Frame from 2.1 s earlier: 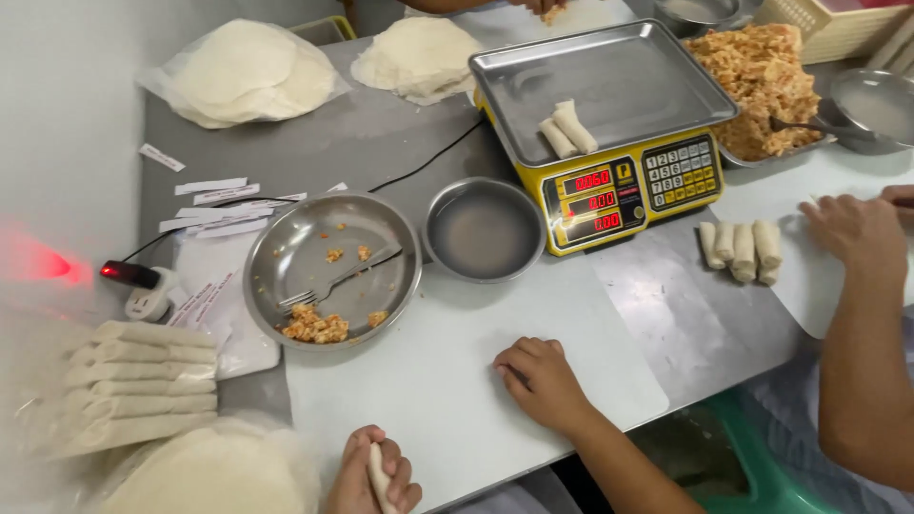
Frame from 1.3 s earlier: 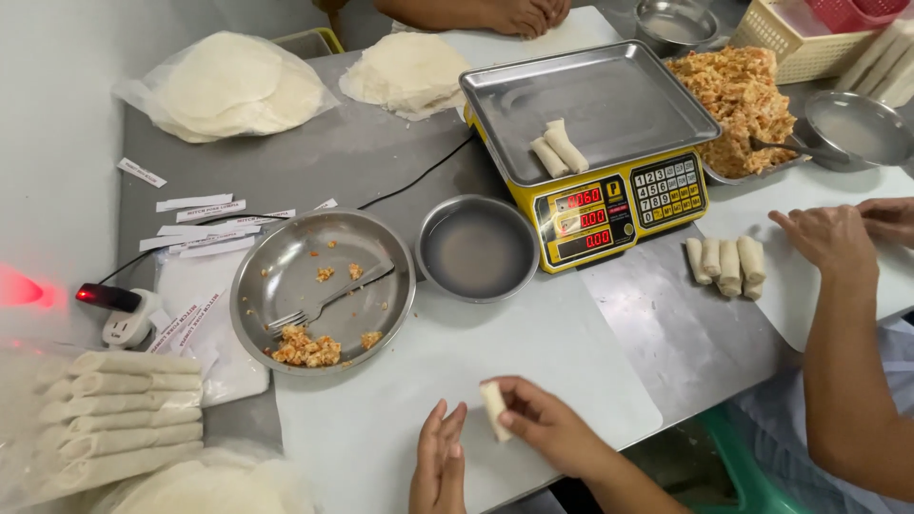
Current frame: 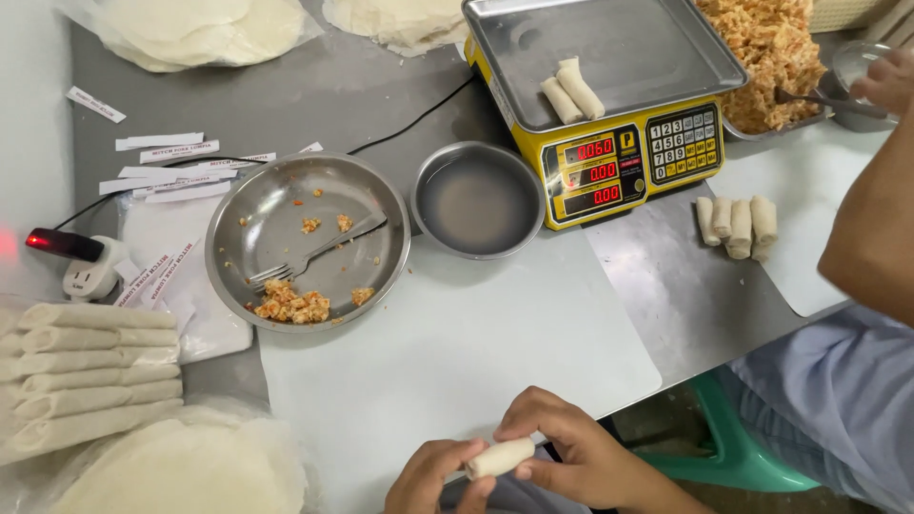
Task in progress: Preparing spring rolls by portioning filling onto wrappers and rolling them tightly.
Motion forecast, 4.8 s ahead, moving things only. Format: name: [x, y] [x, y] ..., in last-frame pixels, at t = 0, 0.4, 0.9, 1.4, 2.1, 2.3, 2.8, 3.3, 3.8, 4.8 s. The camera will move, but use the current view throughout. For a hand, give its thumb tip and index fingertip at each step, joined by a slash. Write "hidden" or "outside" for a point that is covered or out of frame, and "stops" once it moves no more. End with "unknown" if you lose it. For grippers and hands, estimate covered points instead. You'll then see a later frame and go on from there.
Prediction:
small spring roll: [500, 458] [499, 461] [490, 443] [499, 446] [404, 466] [399, 467] [432, 493] outside [493, 495] [505, 492]
left hand: [484, 469]/[484, 441] [480, 488]/[478, 449] [459, 466]/[470, 451] [460, 465]/[472, 466] [386, 460]/[402, 436] [401, 478]/[407, 436] [427, 511]/[417, 460] outside outside [465, 509]/[476, 508]
right hand: [516, 468]/[498, 439] [523, 468]/[506, 437] [507, 431]/[489, 412] [500, 452]/[486, 419] [454, 450]/[448, 445] [419, 479]/[396, 452] [446, 496]/[435, 466] [501, 507]/[485, 485] outside/[475, 460] [504, 485]/[513, 481]

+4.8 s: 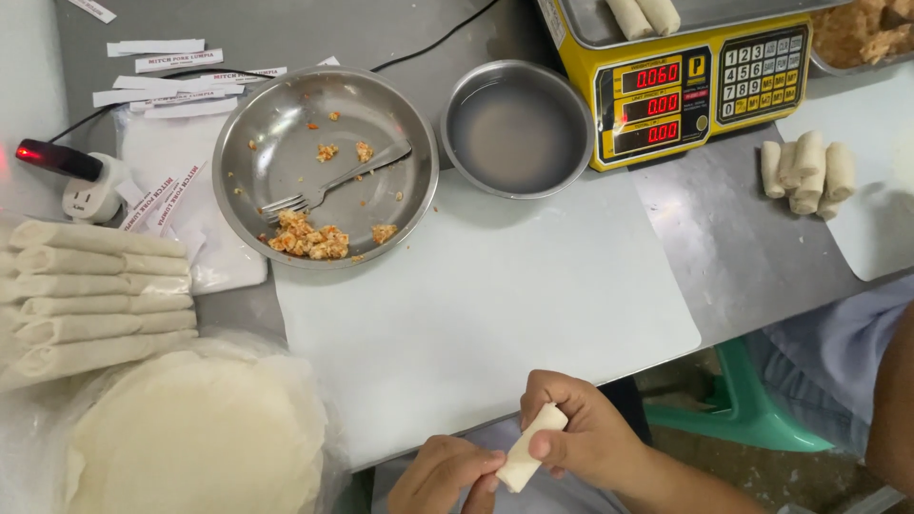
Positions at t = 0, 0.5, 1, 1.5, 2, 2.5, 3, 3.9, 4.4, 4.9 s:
small spring roll: [531, 447] [525, 460] [526, 456] [500, 412] [479, 401] [476, 397] [483, 424] [501, 426] [500, 413] [473, 403]
left hand: [489, 461]/[500, 462] [486, 465]/[494, 468] [492, 467]/[503, 460] [479, 440]/[487, 435] [479, 424]/[481, 421] [470, 434]/[478, 426] [499, 456]/[488, 456] [478, 440]/[462, 482] [485, 437]/[491, 431] [478, 439]/[485, 436]
right hand: [531, 441]/[537, 435] [537, 468]/[517, 449] [544, 445]/[531, 463] [512, 445]/[493, 434] [495, 425]/[501, 426] [489, 438]/[490, 418] [520, 455]/[494, 432] [499, 461]/[472, 399] [503, 433]/[482, 357] [495, 425]/[491, 426]

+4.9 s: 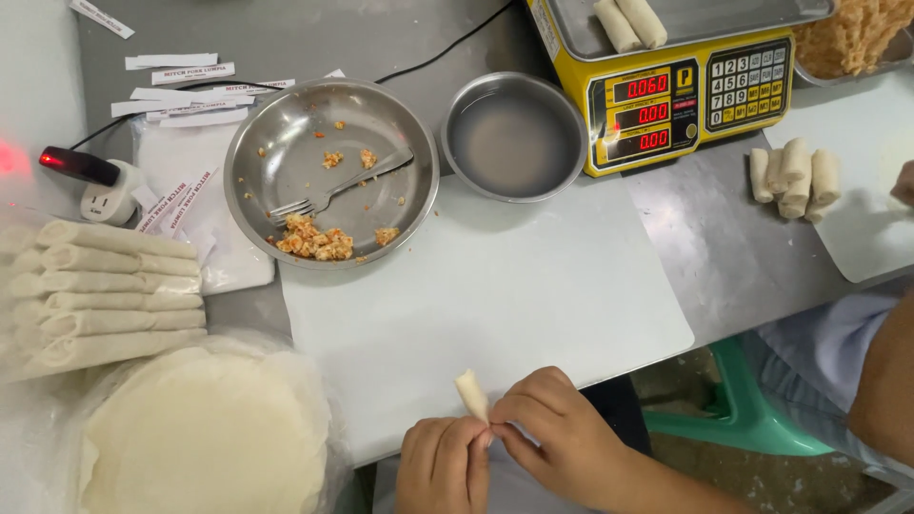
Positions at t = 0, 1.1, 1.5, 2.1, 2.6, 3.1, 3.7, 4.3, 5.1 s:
small spring roll: [474, 400] [482, 423] [488, 427] [495, 413] [489, 443] [495, 438] [493, 445] stops
left hand: [479, 434]/[486, 431] [474, 450]/[482, 458] [484, 460]/[490, 474] [484, 447]/[489, 446] [473, 465]/[473, 484] [497, 456]/[482, 466] [461, 450]/[465, 469] [483, 443]/[480, 433] [466, 458]/[483, 476]
right hand: [495, 421]/[492, 422] [513, 442]/[502, 431] [503, 453]/[504, 457] [505, 439]/[522, 447] [513, 439]/[528, 448] [509, 462]/[527, 466] [504, 479]/[538, 485] [517, 453]/[507, 456] [526, 430]/[536, 437]

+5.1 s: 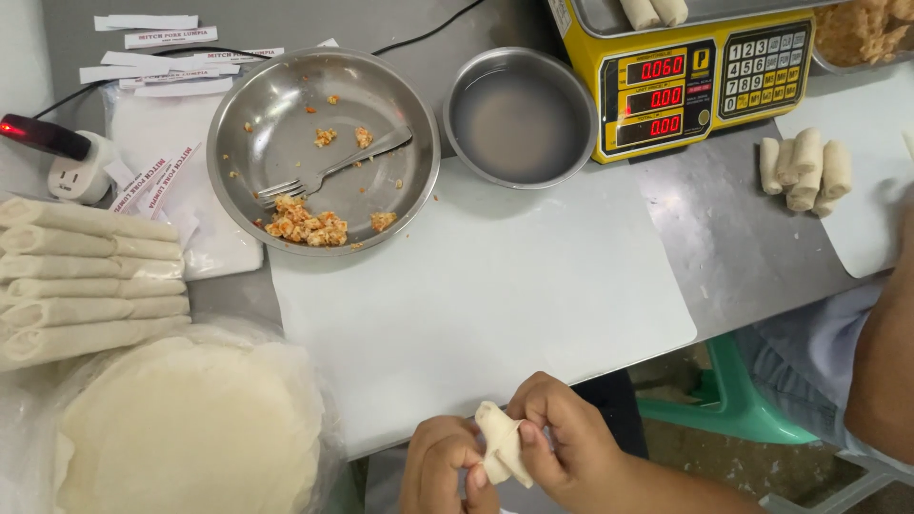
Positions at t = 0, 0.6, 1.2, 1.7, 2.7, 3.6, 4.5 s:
small spring roll: [501, 444] [505, 444] [490, 432] [491, 441] [476, 441] [484, 440] [494, 468]
left hand: [468, 460]/[483, 476] [509, 453]/[486, 469] [485, 441]/[472, 467] [472, 454]/[459, 480] [446, 460]/[450, 484] [438, 452]/[438, 440] [470, 463]/[476, 480]
right hand: [527, 428]/[537, 434] [525, 423]/[509, 421] [491, 483]/[488, 423] [522, 432]/[505, 419] [520, 438]/[503, 416] [540, 416]/[522, 411] [517, 453]/[500, 456]

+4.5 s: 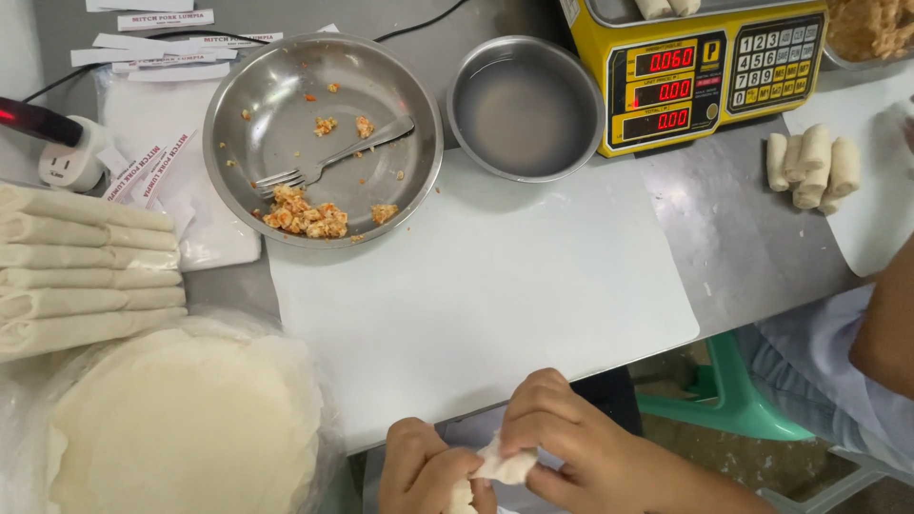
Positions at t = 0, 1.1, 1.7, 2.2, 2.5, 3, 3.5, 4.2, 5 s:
small spring roll: [496, 465] [471, 452] [448, 409] [421, 384] [422, 393] [424, 385] [431, 402] [428, 407] [436, 390]
left hand: [472, 461]/[477, 478] [453, 447]/[446, 460] [416, 424]/[416, 398] [407, 392]/[412, 406] [398, 397]/[403, 407] [409, 382]/[406, 385] [397, 384]/[405, 395] [418, 382]/[423, 392] [416, 382]/[435, 396]
right hand: [519, 451]/[502, 454] [481, 444]/[471, 445] [472, 397]/[454, 415] [438, 412]/[424, 356] [432, 378]/[432, 377] [435, 385]/[440, 376] [438, 393]/[448, 390] [430, 372]/[424, 374] [449, 336]/[451, 351]

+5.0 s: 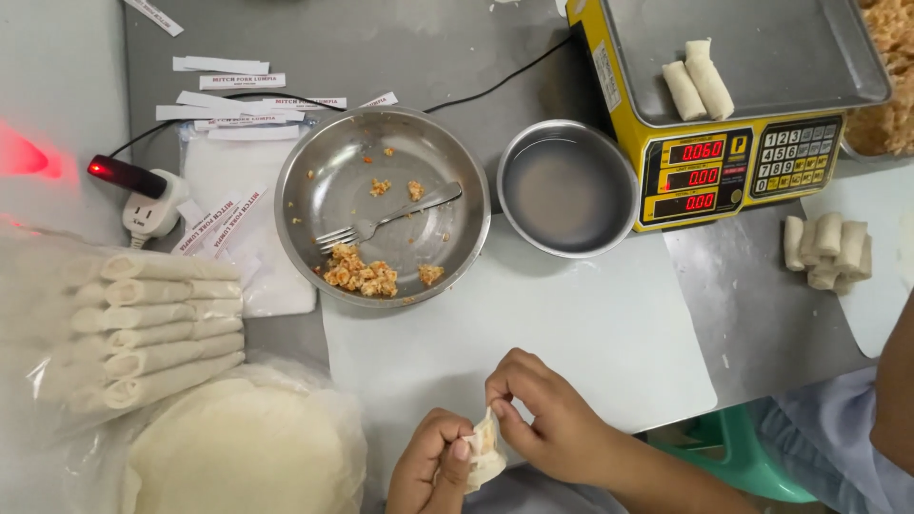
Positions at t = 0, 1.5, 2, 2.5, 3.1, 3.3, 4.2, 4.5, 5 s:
small spring roll: [483, 451] [468, 464] [473, 459] [479, 468] [480, 444] [474, 428] [469, 383] [479, 397] [482, 396]
pair of spring rolls: [697, 84] [689, 84] [730, 59] [598, 307] [613, 321] stops
left hand: [464, 442]/[477, 453] [442, 437]/[449, 457] [447, 431]/[455, 453] [454, 437]/[468, 450] [445, 424]/[467, 425] [435, 407]/[453, 409] [438, 367]/[454, 375] [456, 380]/[472, 392] [466, 385]/[474, 398]
right hand: [497, 400]/[498, 414] [667, 100]/[675, 58] [706, 81]/[734, 44] [586, 340]/[588, 295] [502, 417]/[488, 422] [493, 390]/[480, 400] [516, 372]/[498, 376] [487, 377]/[476, 375] [493, 361]/[484, 366]

